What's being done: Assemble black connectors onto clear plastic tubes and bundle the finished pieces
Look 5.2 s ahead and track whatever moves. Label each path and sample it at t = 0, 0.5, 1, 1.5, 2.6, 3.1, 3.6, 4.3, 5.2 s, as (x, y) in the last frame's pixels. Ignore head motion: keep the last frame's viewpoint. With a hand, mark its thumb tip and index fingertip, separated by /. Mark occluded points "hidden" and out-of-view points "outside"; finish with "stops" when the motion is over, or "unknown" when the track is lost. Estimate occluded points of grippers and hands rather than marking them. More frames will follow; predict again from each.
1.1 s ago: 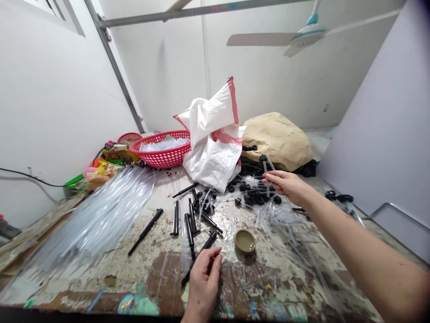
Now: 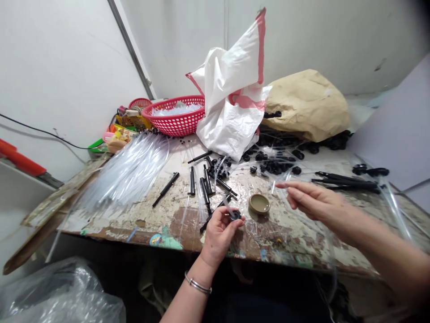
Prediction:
long clear plastic tube: (321, 220) (330, 242) (328, 227) (324, 229) (289, 236) (289, 241) (289, 246) (264, 246) (267, 252)
black plastic rod: (226, 188) (226, 188) (226, 188) (226, 188) (226, 188) (226, 188) (226, 188) hidden (270, 178)
left hand: (241, 221)/(236, 211) (241, 221)/(239, 209) (240, 219)/(236, 204) (238, 218)/(235, 205) (230, 215)/(227, 208) (234, 219)/(231, 211) (239, 223)/(235, 213) (240, 225)/(234, 217) (241, 226)/(235, 219)
right hand: (288, 189)/(276, 188) (276, 205)/(269, 204) (284, 200)/(277, 200) (285, 210)/(279, 208) (250, 218)/(242, 217) (248, 221)/(240, 222) (246, 222)/(241, 229) unknown

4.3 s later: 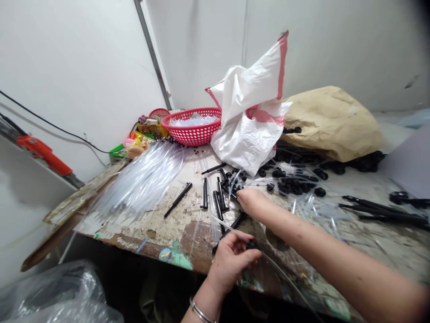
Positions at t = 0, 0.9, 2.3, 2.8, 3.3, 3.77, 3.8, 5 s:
long clear plastic tube: (289, 281) (294, 290) (328, 262) (318, 273) (310, 273) (308, 270) (307, 270) (304, 271)
black plastic rod: hidden (298, 202) (330, 285) (308, 282) (298, 271) (296, 270) stops
left hand: (260, 251)/(251, 240) (261, 252)/(253, 242) (252, 239)/(249, 230) (250, 236)/(247, 230) (250, 238)/(247, 230) stops

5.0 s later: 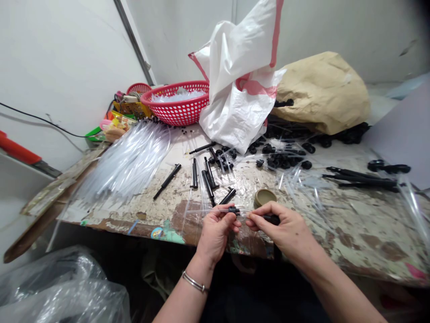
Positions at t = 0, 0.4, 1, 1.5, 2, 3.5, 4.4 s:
black plastic rod: (223, 203) (223, 203) (223, 203) (223, 203) (223, 203) (223, 203) (220, 167)
left hand: (237, 214)/(233, 206) (236, 213)/(233, 206) (235, 213)/(232, 207) (238, 216)/(235, 209) (239, 212)/(234, 204) (247, 220)/(248, 216) (250, 234)/(253, 228)
right hand: (250, 215)/(252, 217) (249, 214)/(250, 216) (249, 220)/(249, 222) (249, 220)/(250, 223) (259, 223)/(255, 218) (341, 157)/(339, 158) (240, 153)/(242, 156)

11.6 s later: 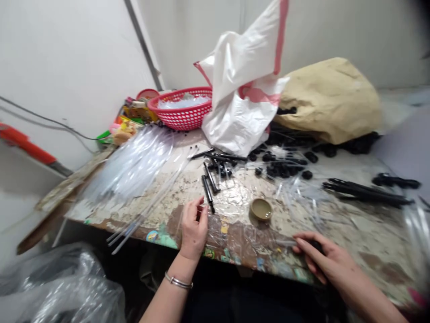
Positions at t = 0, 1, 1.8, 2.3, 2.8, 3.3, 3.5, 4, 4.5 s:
black plastic rod: (316, 249) (325, 250) (346, 209) (351, 215) (364, 220) (340, 237) (330, 244) (303, 262) (295, 218)
black connector with short clear stem: hidden hidden (307, 172) (314, 174) (311, 169) (260, 246) (261, 245) (233, 217) (234, 217)
long clear plastic tube: (290, 242) (298, 243) hidden hidden hidden hidden hidden (269, 229) (277, 210)
left hand: (205, 208)/(204, 199) (214, 208)/(213, 202) (212, 210)/(212, 204) (214, 209)/(215, 205) (214, 211)/(215, 205) (260, 235)/(264, 218) (262, 246)/(262, 221) (237, 219)/(237, 210) (240, 223)/(237, 206)
right hand: (297, 239)/(295, 240) (308, 238)/(304, 230) (307, 167)/(308, 170) (312, 172)/(313, 171) (316, 175)/(308, 169) (266, 251)/(249, 247) (262, 251)/(249, 249) (275, 225)/(270, 224) (277, 208)/(274, 208)

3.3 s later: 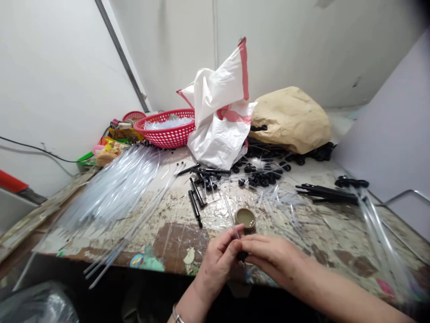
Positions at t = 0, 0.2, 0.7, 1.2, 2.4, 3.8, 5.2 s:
black plastic rod: (307, 235) (300, 243) (279, 264) (271, 224) (255, 257) (241, 259) hidden
black connector with short clear stem: (241, 254) (242, 254) (217, 230) (219, 229) (213, 228) (212, 231) hidden
long clear plastic tube: hidden hidden (249, 237) (256, 217) (232, 228) (224, 235) hidden
left hand: (240, 243)/(244, 226) (243, 254)/(242, 230) (221, 230)/(221, 222) (224, 235)/(221, 219) (215, 231)/(213, 220) (215, 233)/(215, 224) unknown
right hand: (246, 258)/(231, 256) (243, 259)/(231, 259) (253, 232)/(251, 232) (255, 216)/(254, 216) (236, 230)/(232, 230) (219, 236)/(221, 239) (104, 246)/(107, 248)

